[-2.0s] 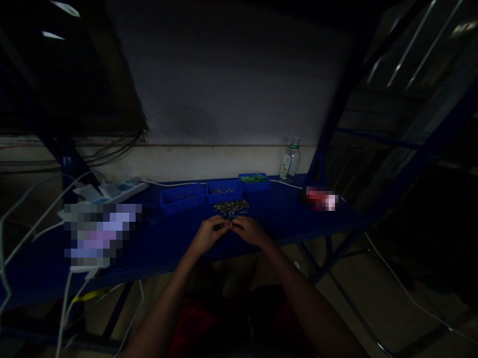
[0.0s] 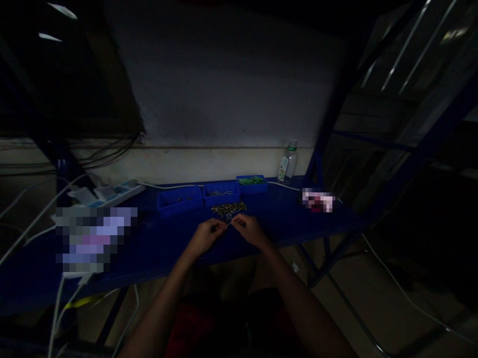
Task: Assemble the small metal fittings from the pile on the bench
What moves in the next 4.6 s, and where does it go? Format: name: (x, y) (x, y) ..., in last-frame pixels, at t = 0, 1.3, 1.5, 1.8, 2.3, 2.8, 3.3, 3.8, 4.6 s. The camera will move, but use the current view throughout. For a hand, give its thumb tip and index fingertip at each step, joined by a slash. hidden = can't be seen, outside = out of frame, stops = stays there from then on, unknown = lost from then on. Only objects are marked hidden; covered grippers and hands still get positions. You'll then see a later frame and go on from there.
left hand: (226, 227)/(227, 227) (218, 218)/(218, 222) (220, 223)/(221, 226) (222, 225)/(224, 228) (226, 226)/(227, 227) stops

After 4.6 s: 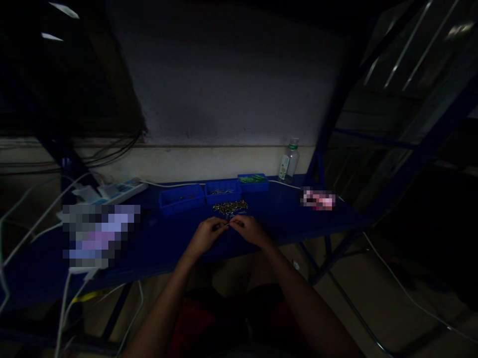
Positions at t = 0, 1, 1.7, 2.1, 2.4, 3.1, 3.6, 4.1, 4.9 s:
small metal fitting: (229, 224) (228, 226) (228, 224) (229, 226) (227, 223) (230, 226) (229, 224) (228, 225) (217, 210)
left hand: (228, 227)/(229, 225) (228, 228)/(229, 231) (226, 224)/(228, 226) (229, 229)/(229, 232) (225, 224)/(227, 225) (228, 227)/(229, 230) (227, 226)/(228, 230) (226, 224)/(228, 226) (219, 212)/(219, 214)

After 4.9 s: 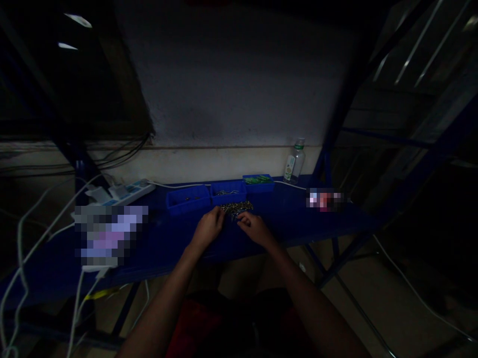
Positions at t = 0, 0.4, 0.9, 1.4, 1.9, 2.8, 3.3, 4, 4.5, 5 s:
small metal fitting: (223, 210) (220, 198) hidden hidden hidden hidden hidden hidden hidden hidden
small metal fitting: hidden hidden (217, 206) (236, 223) stops
left hand: (225, 212)/(225, 214) (221, 200)/(219, 200) (220, 209)/(221, 208) (234, 223)/(237, 221) (233, 225)/(236, 224) (233, 226)/(236, 229) (233, 225)/(235, 226) (236, 227)/(236, 228) (234, 225)/(236, 222) (235, 227)/(237, 223)
right hand: (239, 223)/(237, 219) (239, 223)/(237, 221) (239, 223)/(237, 223) (238, 225)/(236, 224) (237, 225)/(236, 224) (237, 227)/(235, 225) (236, 226)/(234, 225) (236, 226)/(236, 231) stops

